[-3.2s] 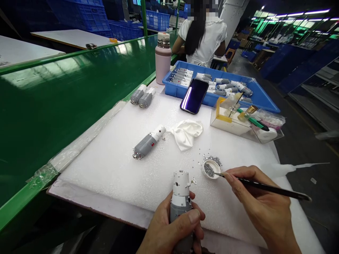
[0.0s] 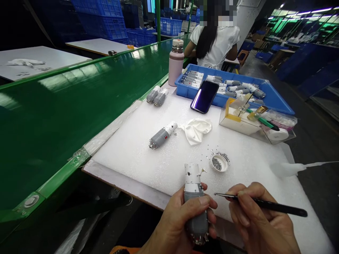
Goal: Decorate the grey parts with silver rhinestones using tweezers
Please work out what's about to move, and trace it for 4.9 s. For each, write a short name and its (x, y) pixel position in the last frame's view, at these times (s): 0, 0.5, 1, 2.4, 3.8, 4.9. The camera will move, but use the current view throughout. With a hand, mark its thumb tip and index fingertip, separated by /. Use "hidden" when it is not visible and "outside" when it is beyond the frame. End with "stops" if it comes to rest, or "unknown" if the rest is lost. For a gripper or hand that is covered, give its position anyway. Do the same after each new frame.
grey and white cylindrical part: (195, 203) (204, 208) (206, 209) (209, 211) (206, 211) (189, 194)
black metal tweezers: (261, 203) (273, 209) (270, 209) (273, 204) (272, 206) (267, 183)
left hand: (208, 196)/(207, 192) (210, 200)/(217, 203) (215, 202)/(217, 203) (220, 207)/(218, 205) (219, 207)/(216, 203) (208, 187)/(201, 183)
right hand: (240, 196)/(240, 202) (241, 185)/(248, 198) (236, 187)/(243, 199) (241, 184)/(247, 195) (235, 185)/(241, 194) (230, 171)/(234, 171)

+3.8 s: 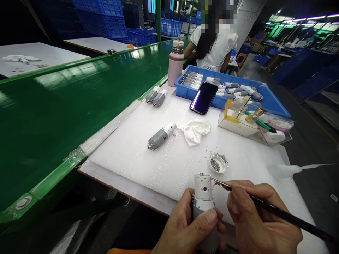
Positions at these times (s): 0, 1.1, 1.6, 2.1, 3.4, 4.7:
grey and white cylindrical part: (204, 213) (187, 195) (187, 186) hidden (208, 206) (207, 206)
black metal tweezers: (269, 207) (264, 184) (251, 226) (263, 224) (269, 209) (262, 211)
left hand: (217, 209)/(214, 205) (206, 189)/(199, 184) (210, 182)/(199, 175) unknown
right hand: (233, 187)/(239, 196) (228, 172)/(232, 172) (224, 209)/(229, 207) (230, 208)/(239, 212) (238, 188)/(246, 198) (234, 190)/(240, 199)

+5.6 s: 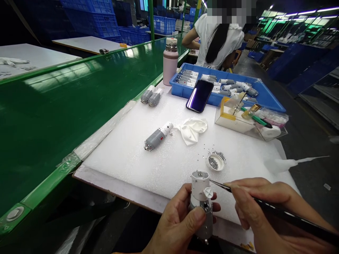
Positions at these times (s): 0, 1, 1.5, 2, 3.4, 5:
grey and white cylindrical part: (201, 206) (197, 204) (196, 203) (194, 210) (183, 196) (186, 195)
black metal tweezers: hidden (273, 201) (270, 198) (276, 194) (248, 172) hidden
left hand: (204, 207)/(211, 192) (205, 207)/(208, 191) (204, 206)/(206, 188) (186, 189)/(214, 196) (204, 194)/(198, 182) (201, 187)/(200, 180)

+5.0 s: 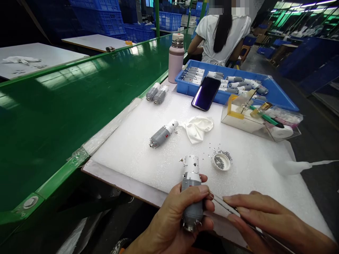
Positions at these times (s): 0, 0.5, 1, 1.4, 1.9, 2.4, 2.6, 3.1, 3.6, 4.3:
grey and white cylindrical part: (192, 193) (191, 194) (195, 195) (206, 203) (208, 208) (209, 209) (209, 210) (209, 209) (205, 204) (203, 202)
black metal tweezers: hidden hidden (273, 218) (282, 200) (267, 187) (260, 182) (258, 182) (262, 184) (270, 189) (269, 186)
left hand: (207, 185)/(206, 178) (209, 184)/(207, 180) (199, 178)/(215, 195) (206, 195)/(215, 189) (211, 201)/(220, 201) (212, 204)/(217, 204) (212, 204)/(216, 201) (214, 205)/(218, 202) (220, 206)/(211, 192) (214, 201)/(207, 188)

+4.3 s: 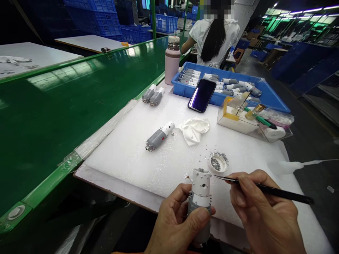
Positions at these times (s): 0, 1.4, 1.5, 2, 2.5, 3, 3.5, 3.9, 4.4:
grey and white cylindrical part: (200, 206) (181, 191) (181, 191) (181, 192) (192, 193) (190, 198) (185, 195) (189, 198) (203, 207)
black metal tweezers: (263, 188) (252, 172) (251, 172) (253, 174) (271, 218) (272, 206) (254, 225) (269, 209) (274, 206)
left hand: (211, 206)/(204, 192) (201, 188)/(194, 183) (201, 188)/(194, 183) (201, 189)/(194, 183) (212, 186)/(210, 190) (210, 193)/(206, 186) (200, 188)/(196, 182) (191, 182)/(209, 203) (201, 197)/(211, 192)
right hand: (240, 177)/(242, 188) (225, 163)/(226, 165) (225, 163)/(225, 165) (225, 164)/(226, 165) (240, 212)/(248, 217) (235, 204)/(242, 206) (225, 211)/(228, 214) (238, 197)/(247, 205) (239, 187)/(245, 195)

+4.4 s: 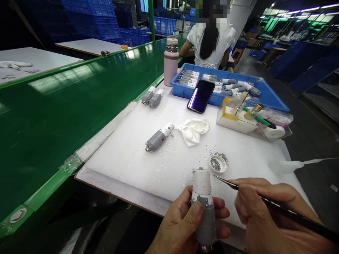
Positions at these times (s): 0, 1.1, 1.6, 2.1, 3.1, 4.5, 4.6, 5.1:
grey and white cylindrical part: (203, 207) (200, 205) (203, 207) (201, 205) (196, 210) (194, 202) (194, 202) (194, 209)
black metal tweezers: (274, 206) (271, 207) (262, 218) (265, 212) (273, 208) (267, 204) (267, 204) (275, 207)
left hand: (202, 198)/(212, 192) (207, 206)/(208, 193) (208, 207)/(209, 194) (207, 208)/(208, 194) (190, 189)/(212, 195) (207, 200)/(203, 196) (206, 201)/(202, 196) (194, 191)/(211, 206)
right hand: (239, 187)/(245, 195) (233, 185)/(241, 198) (229, 191)/(238, 203) (233, 185)/(240, 202) (242, 184)/(246, 196) (229, 183)/(235, 190) (228, 183)/(235, 189) (245, 183)/(246, 195)

